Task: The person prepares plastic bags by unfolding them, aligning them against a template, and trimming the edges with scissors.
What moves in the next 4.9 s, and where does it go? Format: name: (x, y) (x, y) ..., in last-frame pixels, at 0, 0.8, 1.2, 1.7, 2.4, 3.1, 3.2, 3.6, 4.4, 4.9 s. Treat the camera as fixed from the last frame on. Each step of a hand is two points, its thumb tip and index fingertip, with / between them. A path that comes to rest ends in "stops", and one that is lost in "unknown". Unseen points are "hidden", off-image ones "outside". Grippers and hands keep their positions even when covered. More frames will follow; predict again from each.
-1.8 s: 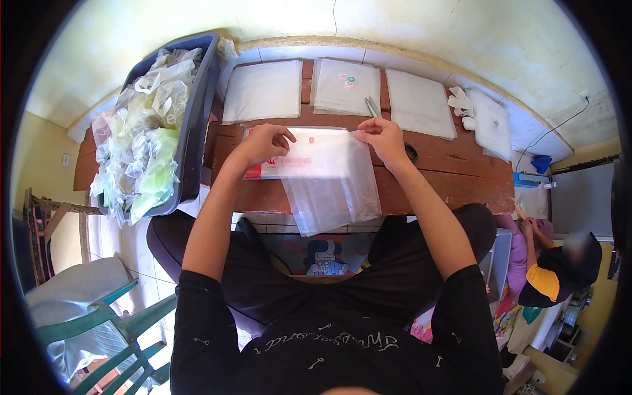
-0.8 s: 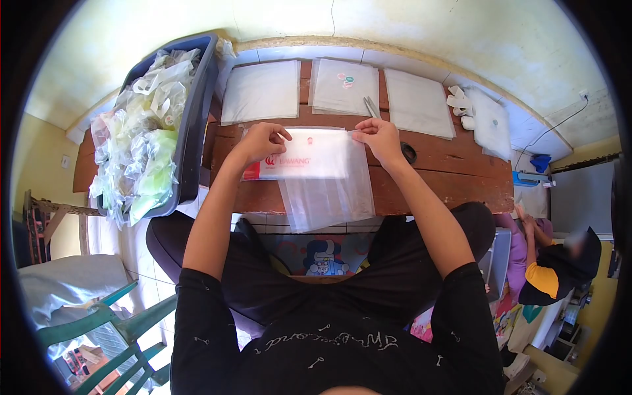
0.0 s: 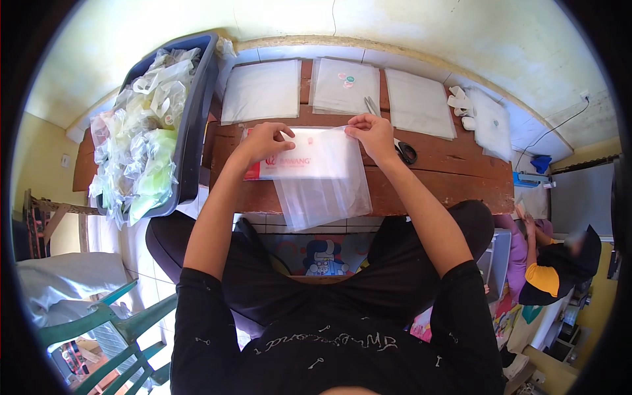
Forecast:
clear plastic bag: (318, 178) (315, 172) (311, 167) (310, 164) (306, 153) stops
left hand: (290, 147)/(290, 140) (281, 143)/(282, 137) (277, 138)/(278, 132) (277, 132)/(276, 124) (335, 157)/(326, 127) (339, 145)/(326, 122) stops
right hand: (347, 130)/(350, 124) (345, 139)/(349, 127) (345, 154)/(347, 139) (349, 152)/(351, 140) (342, 137)/(346, 126) (342, 140)/(347, 130) (343, 143)/(348, 133) (346, 152)/(350, 142) (370, 147)/(372, 137) (396, 157)/(400, 143)

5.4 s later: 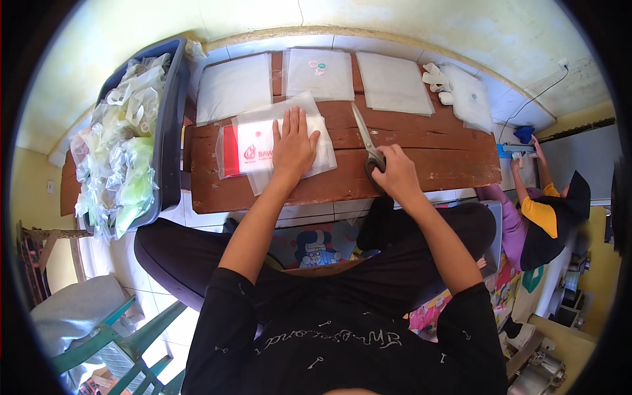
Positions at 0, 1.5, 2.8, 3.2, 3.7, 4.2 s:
black-handled scissors: (370, 147) (367, 204) (356, 188) (358, 193) (355, 191) (353, 187)
right hand: (376, 166)/(380, 151) (375, 228)/(384, 216) (358, 207)/(370, 197) (360, 211)/(372, 200) (357, 211)/(369, 199) (354, 207)/(367, 196)

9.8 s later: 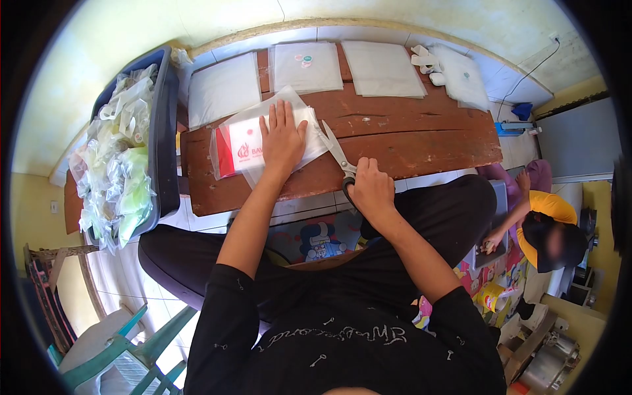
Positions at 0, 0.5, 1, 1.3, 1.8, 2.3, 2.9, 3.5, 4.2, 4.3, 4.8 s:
black-handled scissors: (347, 166) (348, 167) (353, 173) (356, 178) (349, 169) (345, 163) (341, 157) (345, 164) (339, 153) (338, 151) (328, 135)
right hand: (354, 181)/(364, 170) (356, 182)/(366, 171) (360, 185)/(371, 176) (357, 192)/(374, 184) (347, 181)/(364, 171) (343, 178)/(363, 168) (344, 171)/(359, 162) (344, 177)/(362, 167) (342, 170)/(359, 159) (342, 167)/(357, 156) (343, 152)/(352, 140)

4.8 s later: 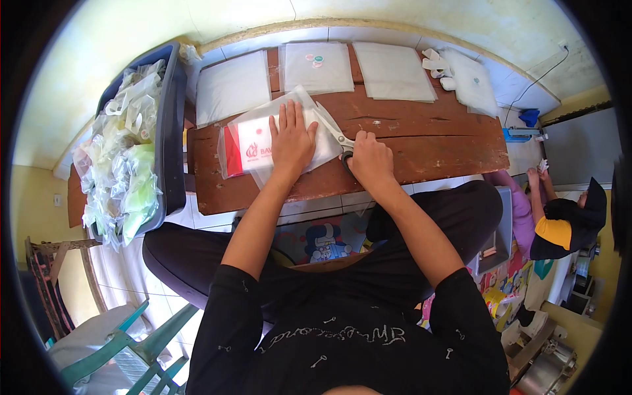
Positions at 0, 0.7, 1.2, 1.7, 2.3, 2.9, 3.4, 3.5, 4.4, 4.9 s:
black-handled scissors: (344, 141) (334, 115) (347, 77) (363, 118) (354, 104) stops
clear plastic bag: (284, 137) (285, 138) (284, 137) (285, 136) (285, 139) (281, 115) (284, 110) (277, 105) (272, 121) (232, 87)
right hand: (352, 155)/(362, 143) (345, 128)/(352, 116) (350, 92)/(361, 85) (370, 130)/(376, 121) (336, 144)/(340, 133) (335, 95)/(336, 98) (325, 98)/(329, 86) (321, 99)/(329, 72) (306, 89)/(305, 91) (261, 70)/(265, 60)

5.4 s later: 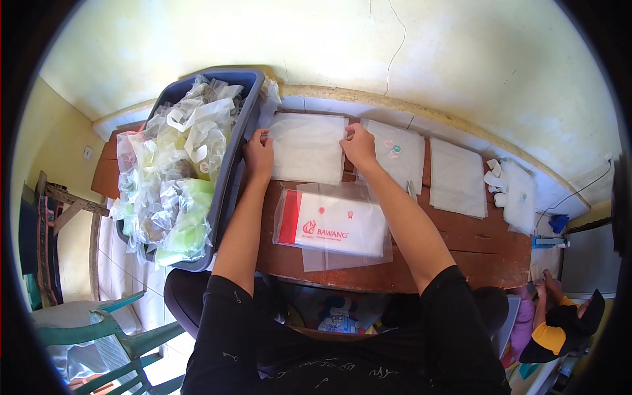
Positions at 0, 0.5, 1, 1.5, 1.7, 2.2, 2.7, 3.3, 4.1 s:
clear plastic bag: (343, 227) (343, 227) (343, 227) (343, 227) (343, 227) (345, 219) (345, 213) (365, 214) (366, 202)
left hand: (270, 140)/(267, 132) (271, 136)/(267, 129) (269, 138)/(265, 130) (289, 156)/(286, 144) (332, 212)/(333, 201) (360, 270)/(366, 249) (363, 259)/(363, 255) (348, 222)/(355, 226) (336, 196)/(345, 191)
right hand: (341, 142)/(346, 132) (344, 140)/(348, 130) (343, 142)/(348, 133) (352, 167)/(355, 158) (357, 205)/(358, 195) (388, 250)/(390, 239) (388, 240)/(387, 232) (412, 228)/(413, 225) (416, 222)/(411, 213)

